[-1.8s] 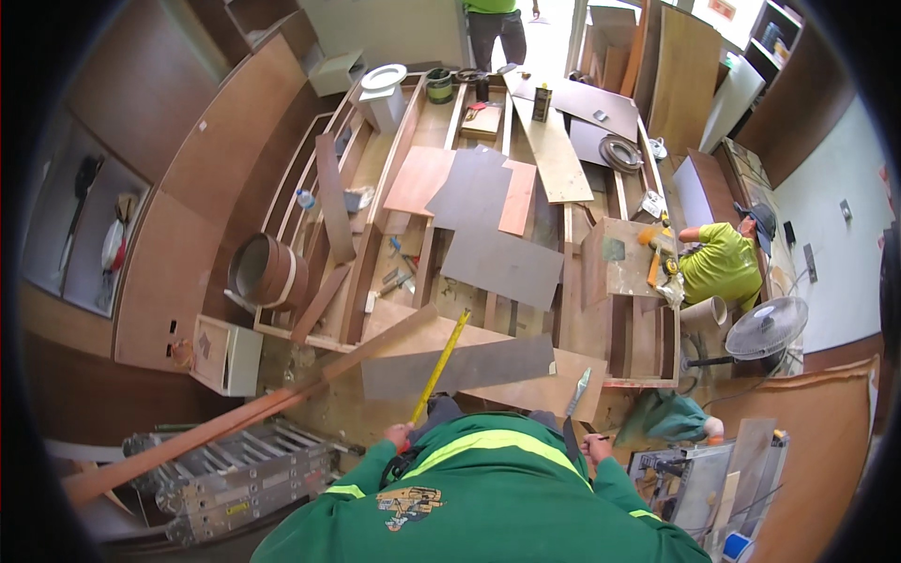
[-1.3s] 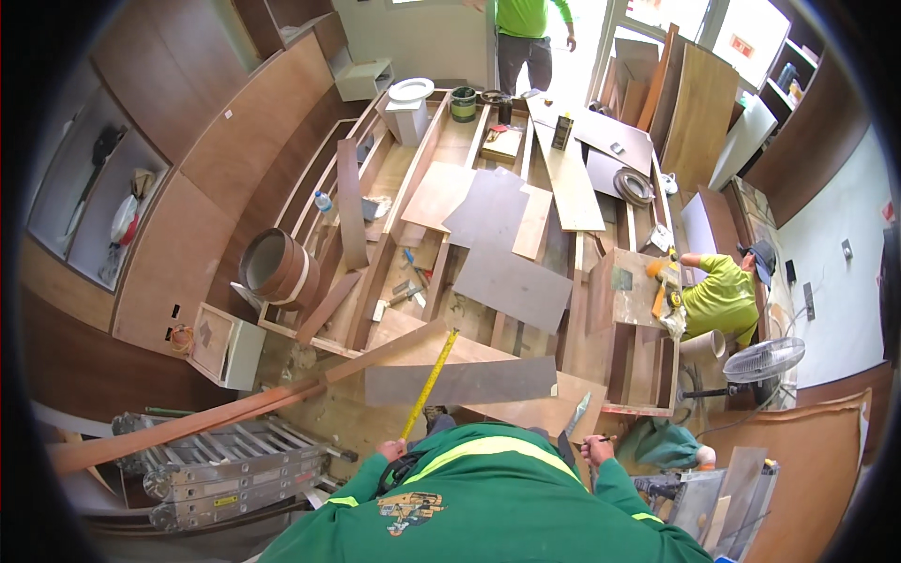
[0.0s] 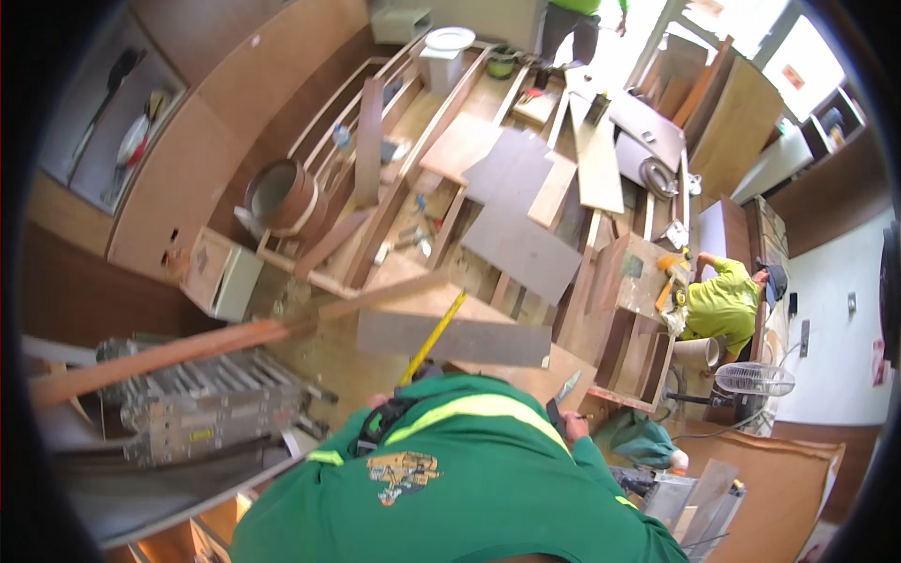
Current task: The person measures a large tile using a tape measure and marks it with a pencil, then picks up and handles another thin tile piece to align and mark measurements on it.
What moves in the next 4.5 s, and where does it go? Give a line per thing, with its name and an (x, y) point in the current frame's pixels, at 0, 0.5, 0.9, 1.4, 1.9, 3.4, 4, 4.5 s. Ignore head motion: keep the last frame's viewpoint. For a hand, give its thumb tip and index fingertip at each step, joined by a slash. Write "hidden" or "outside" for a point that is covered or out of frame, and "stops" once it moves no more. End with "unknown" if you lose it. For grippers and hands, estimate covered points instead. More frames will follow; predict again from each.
red tape measure with yellow blade: (420, 359) (414, 367) (432, 377) (383, 447) (375, 345) (419, 341) (443, 340) (457, 323)
black and yellow pencil: (580, 418) (612, 404) (634, 394) (230, 404) (504, 388) (561, 358) (548, 377) (548, 380)
long dark gray tile strip: (453, 339) (453, 339) (453, 339) (453, 339) (453, 339) (527, 323) (517, 355) (524, 350)
left hand: (392, 400)/(388, 407) (394, 400)/(390, 411) (400, 407)/(400, 423) (382, 457)/(386, 469) (359, 363)/(352, 364) (407, 353)/(403, 364) (431, 348)/(423, 357) (444, 324)/(434, 327)
right hand: (560, 409)/(555, 411) (571, 415)/(565, 416) (614, 412)/(613, 403) (254, 412)/(250, 415) (489, 383)/(485, 392) (553, 359)/(556, 357) (552, 383)/(550, 380) (555, 389)/(557, 388)

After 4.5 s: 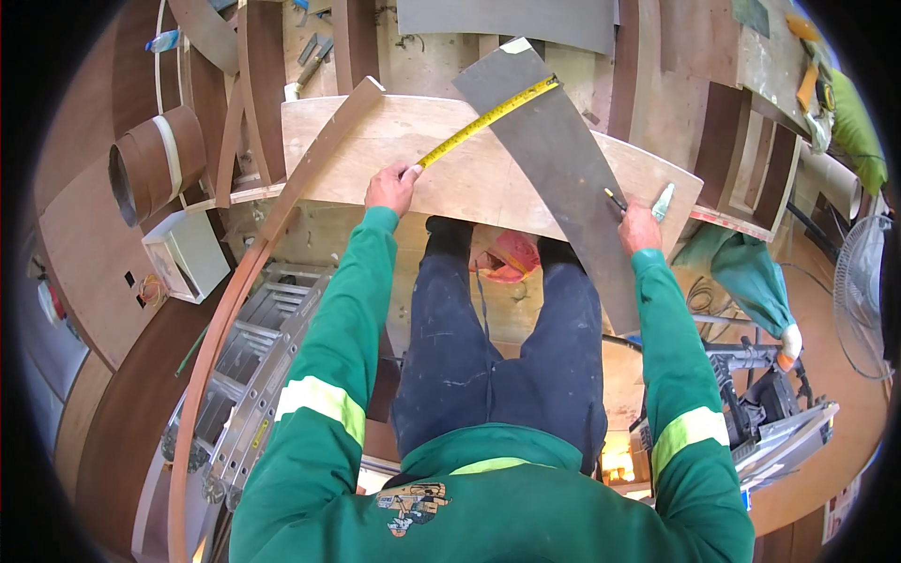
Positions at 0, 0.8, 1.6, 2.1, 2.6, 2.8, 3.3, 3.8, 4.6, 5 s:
red tape measure with yellow blade: (439, 152) (435, 118) (431, 122) (436, 138) stops
black and yellow pencil: (615, 200) (604, 158) (556, 51) (562, 76) (570, 83) (595, 75) (537, 65) (522, 66) stops
long dark gray tile strip: (566, 166) (560, 166) (552, 160) (551, 174) stops
left hand: (418, 167)/(408, 174) (415, 131)/(408, 135) (413, 137)/(407, 141) (420, 148)/(414, 151) stops
right hand: (628, 215)/(631, 212) (601, 169)/(611, 167) (543, 69)/(550, 69) (546, 94)/(555, 99) (552, 97)/(564, 99) (570, 80)/(569, 84) (499, 81)/(503, 78) (498, 86)/(499, 83) stops

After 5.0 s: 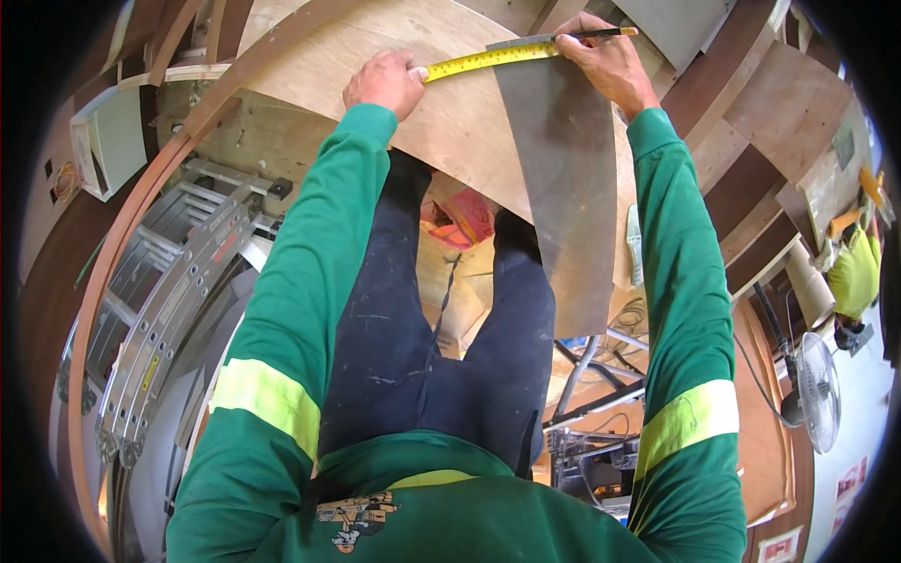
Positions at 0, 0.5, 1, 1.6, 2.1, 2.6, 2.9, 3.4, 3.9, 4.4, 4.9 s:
red tape measure with yellow blade: (445, 69) (449, 70) (431, 68) (413, 41) (418, 53) (346, 93) (426, 169) (476, 199) (461, 184) (460, 189) (441, 195)
black and yellow pencil: (598, 34) (655, 45) (623, 309) (611, 314) (599, 335) (599, 348) (582, 273) (561, 235) (561, 199) (569, 253) (584, 201)
long dark gray tile strip: (566, 166) (566, 166) (553, 171) (544, 189) (538, 173) (524, 183) (502, 109) (487, 81) (463, 54) (501, 166) (501, 166)
left hand: (422, 71)/(406, 72) (422, 70)/(409, 69) (406, 74)/(391, 76) (386, 56)/(369, 65) (390, 66)/(378, 78) (322, 114)/(317, 127) (397, 170)/(387, 171) (454, 207)/(443, 210) (436, 192)/(427, 193) (436, 196)/(426, 197) (419, 203)/(408, 202)
right hand: (559, 38)/(557, 38) (609, 23)/(599, 22) (626, 298)/(626, 293) (608, 305)/(619, 303) (595, 324)/(599, 318) (589, 342)/(596, 331) (575, 261)/(579, 256) (566, 217)/(576, 213) (564, 179)/(575, 174) (579, 233)/(581, 226) (578, 195)/(590, 182)

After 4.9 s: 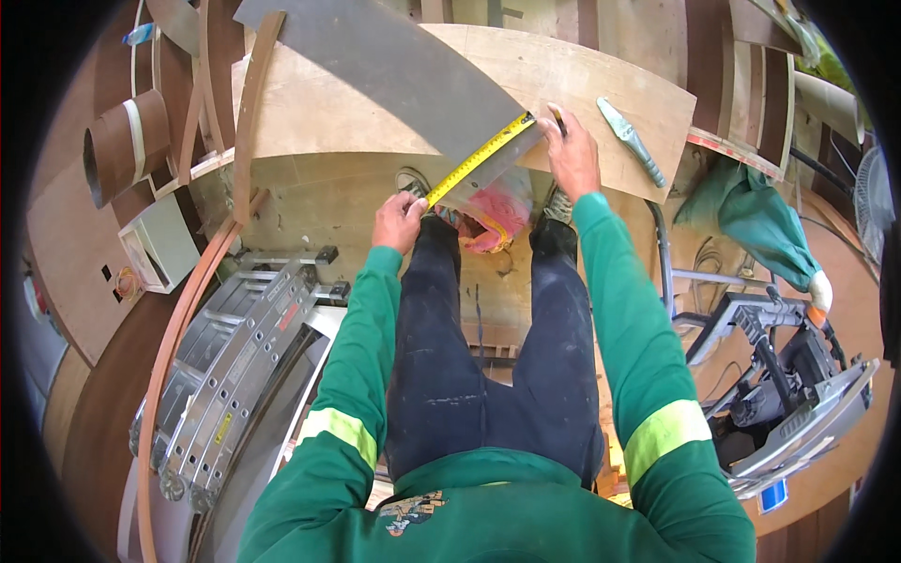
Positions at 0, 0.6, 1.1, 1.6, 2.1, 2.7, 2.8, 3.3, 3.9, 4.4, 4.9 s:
red tape measure with yellow blade: (442, 189) (469, 194) (484, 181) (486, 176) (480, 174) (482, 174) (482, 174) (481, 173) (480, 175) (489, 190) (527, 259)
black and yellow pencil: (560, 125) (567, 115) (575, 116) (533, 132) (527, 130) (529, 130) (528, 129) (526, 123) (526, 126) (610, 250) (550, 255)
left hand: (424, 201)/(416, 206) (460, 197)/(457, 195) (475, 183)/(467, 190) (471, 179)/(462, 188) (474, 175)/(465, 184) (475, 176)/(468, 180) (476, 176)/(469, 181) (476, 174)/(467, 181) (475, 177)/(466, 180) (492, 195)/(420, 173) (516, 219)/(500, 220)
right hand: (547, 120)/(558, 108) (543, 130)/(550, 132) (556, 121)/(560, 135) (510, 146)/(510, 143) (507, 148)/(509, 145) (508, 149)/(509, 146) (509, 147)/(511, 145) (505, 144)/(507, 141) (505, 145)/(507, 145) (580, 230)/(569, 220) (529, 251)/(535, 238)

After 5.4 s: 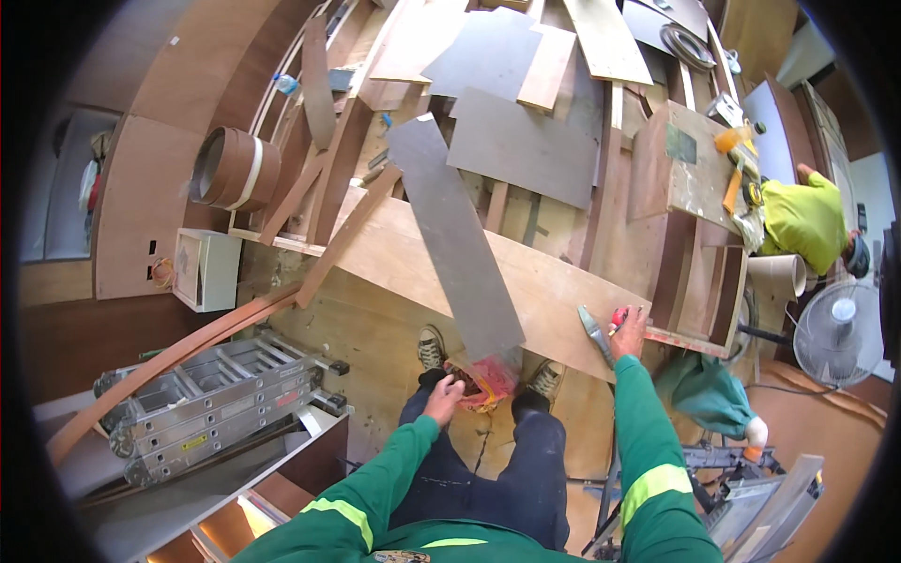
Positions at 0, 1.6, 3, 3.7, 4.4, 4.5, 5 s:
black and yellow pencil: (452, 381) hidden (439, 134) (463, 129) (483, 125) (482, 127) (438, 136)
wide notched gray tile sheet: (486, 53) (486, 53) (486, 53) (486, 53) (469, 74) (471, 77) (473, 66)
left hand: (460, 382)/(450, 375) (453, 335)/(451, 333) (433, 229)/(427, 207) (448, 234)/(441, 210) (442, 237)/(434, 213) stops
right hand: (616, 325)/(627, 308) (574, 445)/(578, 447) (421, 133)/(423, 144) (523, 133)/(516, 148) (488, 95)/(488, 105) (485, 94)/(487, 102) (479, 86)/(483, 90)

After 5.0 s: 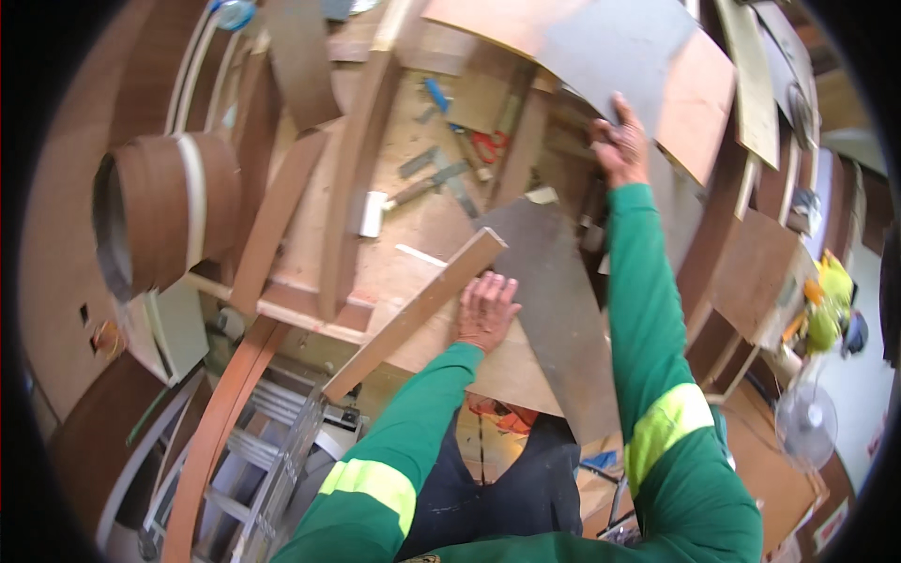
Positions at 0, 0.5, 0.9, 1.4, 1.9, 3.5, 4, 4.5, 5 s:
black and yellow pencil: (531, 153) (457, 170) (388, 191) (698, 229) (605, 356) (727, 178) (718, 174) (642, 383) (596, 434)
long dark gray tile strip: (559, 307) (559, 307) (559, 307) (559, 307) (559, 307) (559, 307) (559, 307) (559, 307) (579, 358)
wide notched gray tile sheet: (617, 53) (367, 49) (396, 95) stops
pinkish plywood panel: (687, 96) (687, 96) (687, 96) (687, 96) (687, 96) (702, 172) (688, 146) (644, 107) (575, 60)
left hand: (514, 307)/(513, 281) (504, 306)/(502, 281) (513, 308)/(509, 281) (512, 304)/(513, 278) (506, 301)/(506, 277) (541, 297)/(542, 274) (512, 297)/(512, 274) (497, 291)/(496, 267) (502, 276)/(479, 244)
right hand: (619, 95)/(620, 101) (385, 65)/(383, 70) (355, 194)/(353, 200) (691, 205)/(681, 198) (582, 358)/(605, 352) (731, 166)/(724, 178) (701, 159)/(703, 164) (639, 374)/(633, 374) (589, 425)/(585, 430)

